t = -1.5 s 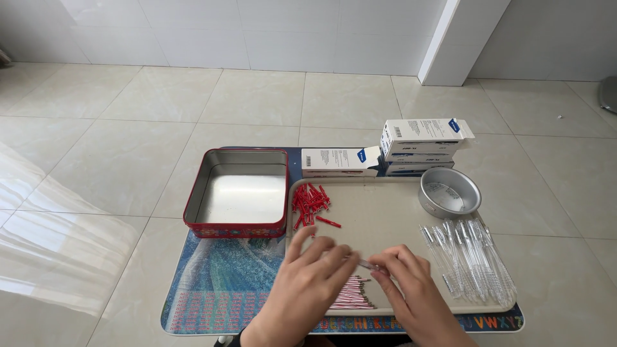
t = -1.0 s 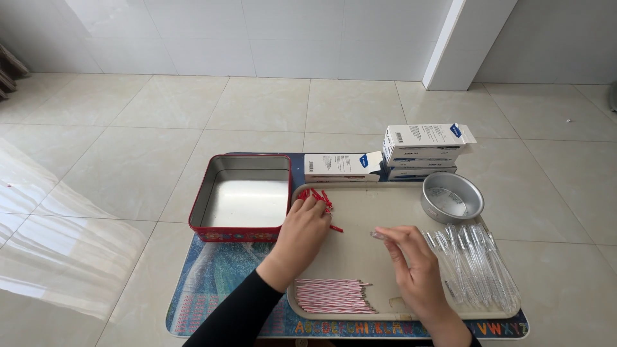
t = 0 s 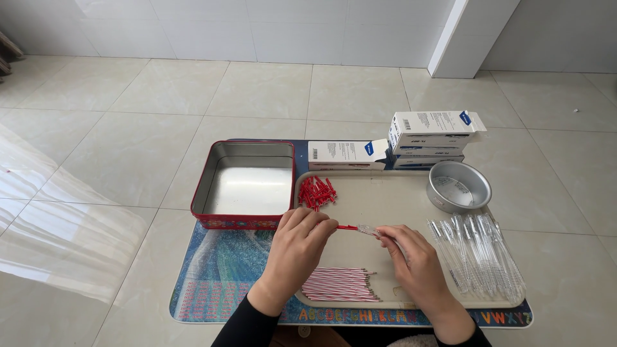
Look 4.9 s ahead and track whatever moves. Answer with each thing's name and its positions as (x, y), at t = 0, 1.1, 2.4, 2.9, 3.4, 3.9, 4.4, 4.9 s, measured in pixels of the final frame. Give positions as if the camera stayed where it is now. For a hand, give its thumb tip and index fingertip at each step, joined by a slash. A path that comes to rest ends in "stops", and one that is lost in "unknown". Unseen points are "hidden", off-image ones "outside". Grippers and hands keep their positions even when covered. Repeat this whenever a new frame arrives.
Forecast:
clear plastic pen barrel: (386, 240) (388, 245) (382, 243) (379, 241) (266, 160) (306, 169) (278, 178) (284, 184)
red pen clip: (345, 227) (355, 233) (363, 239) (360, 236) (255, 172) (297, 177) (277, 189) (288, 202)
left hand: (327, 225)/(332, 226) (339, 238)/(340, 231) (348, 245)/(352, 233) (351, 248)/(352, 224) (255, 183)/(255, 184) (295, 184)/(292, 189) (278, 193)/(277, 194) (285, 186)/(284, 188)
right hand: (382, 243)/(375, 230) (377, 249)/(375, 234) (378, 250)/(379, 227) (383, 249)/(374, 236) (386, 240)/(404, 204) (401, 233)/(415, 206) (399, 233)/(411, 207) (424, 232)/(427, 220)

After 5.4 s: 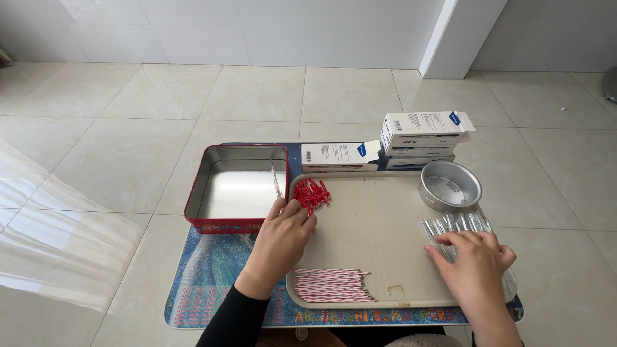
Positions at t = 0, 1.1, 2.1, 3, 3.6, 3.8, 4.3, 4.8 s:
red and white pen refill: hidden hidden hidden (380, 272) (384, 271) (382, 272) (378, 274) (360, 268)
clear plastic pen barrel: (439, 250) (413, 244) (413, 244) (413, 244) (413, 244) (413, 244) (413, 244) (415, 249)
left hand: (304, 226)/(308, 223) (309, 232)/(310, 234) (324, 271)/(319, 274) (359, 284)/(368, 279) (360, 286)/(370, 282) (364, 288)/(372, 280) (364, 288)/(370, 291) (350, 281)/(358, 279)
right hand: (428, 249)/(436, 247) (452, 183)/(440, 187) (430, 238)/(421, 232) (415, 252)/(408, 252) (414, 252)/(407, 252) (411, 254)/(404, 257) (409, 262)/(402, 258) (416, 252)/(419, 248)

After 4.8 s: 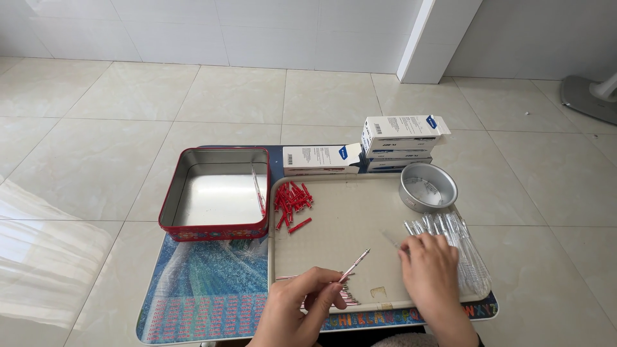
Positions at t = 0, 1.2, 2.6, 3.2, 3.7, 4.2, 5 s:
red and white pen refill: (347, 273) (353, 281) (353, 279) (359, 283) (361, 280) hidden hidden
clear plastic pen barrel: hidden hidden (419, 246) (429, 256) (417, 258) (416, 253) (394, 257)
clear plastic pen barrel: (400, 252) (396, 263) stops
left hand: (338, 286)/(345, 284) (339, 294)/(347, 293) (338, 293)/(346, 292) (345, 298)/(351, 296) (341, 294)/(347, 294) (307, 255)/(312, 221) (303, 234)/(300, 237)
right hand: (400, 253)/(403, 249) (388, 259)/(396, 243) (421, 255)/(418, 248) (440, 260)/(427, 250) (440, 260)/(415, 254) (403, 263)/(395, 255) (392, 267)/(382, 247)

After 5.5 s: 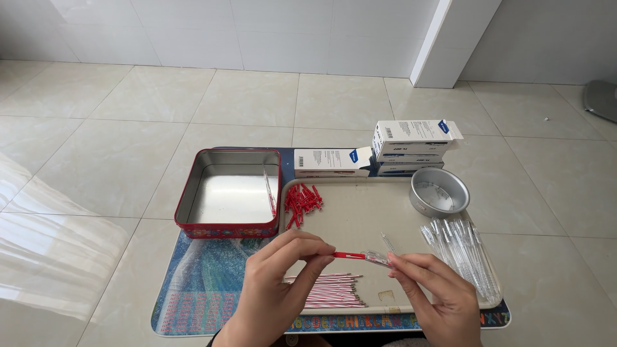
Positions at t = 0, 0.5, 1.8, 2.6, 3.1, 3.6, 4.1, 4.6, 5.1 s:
red pen clip: (348, 255) (349, 262) (335, 183) (344, 178) (347, 177) (317, 173) (265, 190) hidden hidden
clear plastic pen barrel: (398, 267) (393, 270) (358, 184) (364, 180) (363, 179) (334, 173) (272, 181) (270, 192) (270, 192)
left hand: (329, 255)/(331, 254) (330, 259)/(333, 260) (337, 188)/(336, 180) (334, 189)/(332, 175) (335, 195)/(335, 178) (312, 177)/(316, 173) (267, 191)/(260, 197) (275, 229)/(276, 224) (272, 235)/(278, 225)
right hand: (394, 275)/(389, 254) (390, 280)/(382, 258) (352, 185)/(344, 179) (363, 182)/(351, 173) (363, 181)/(355, 166) (350, 195)/(355, 159) (373, 174)/(377, 152) stops

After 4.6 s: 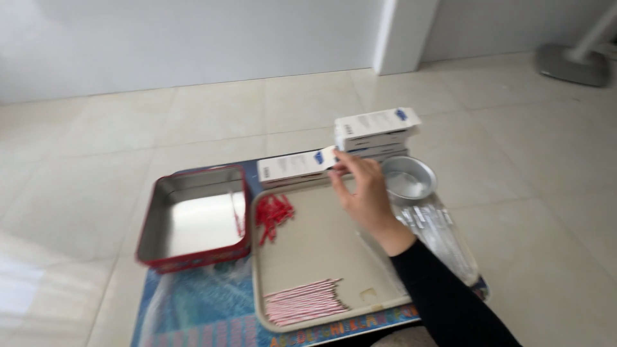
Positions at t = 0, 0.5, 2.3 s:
left hand: (216, 262)/(216, 256) (202, 275)/(207, 262) unknown

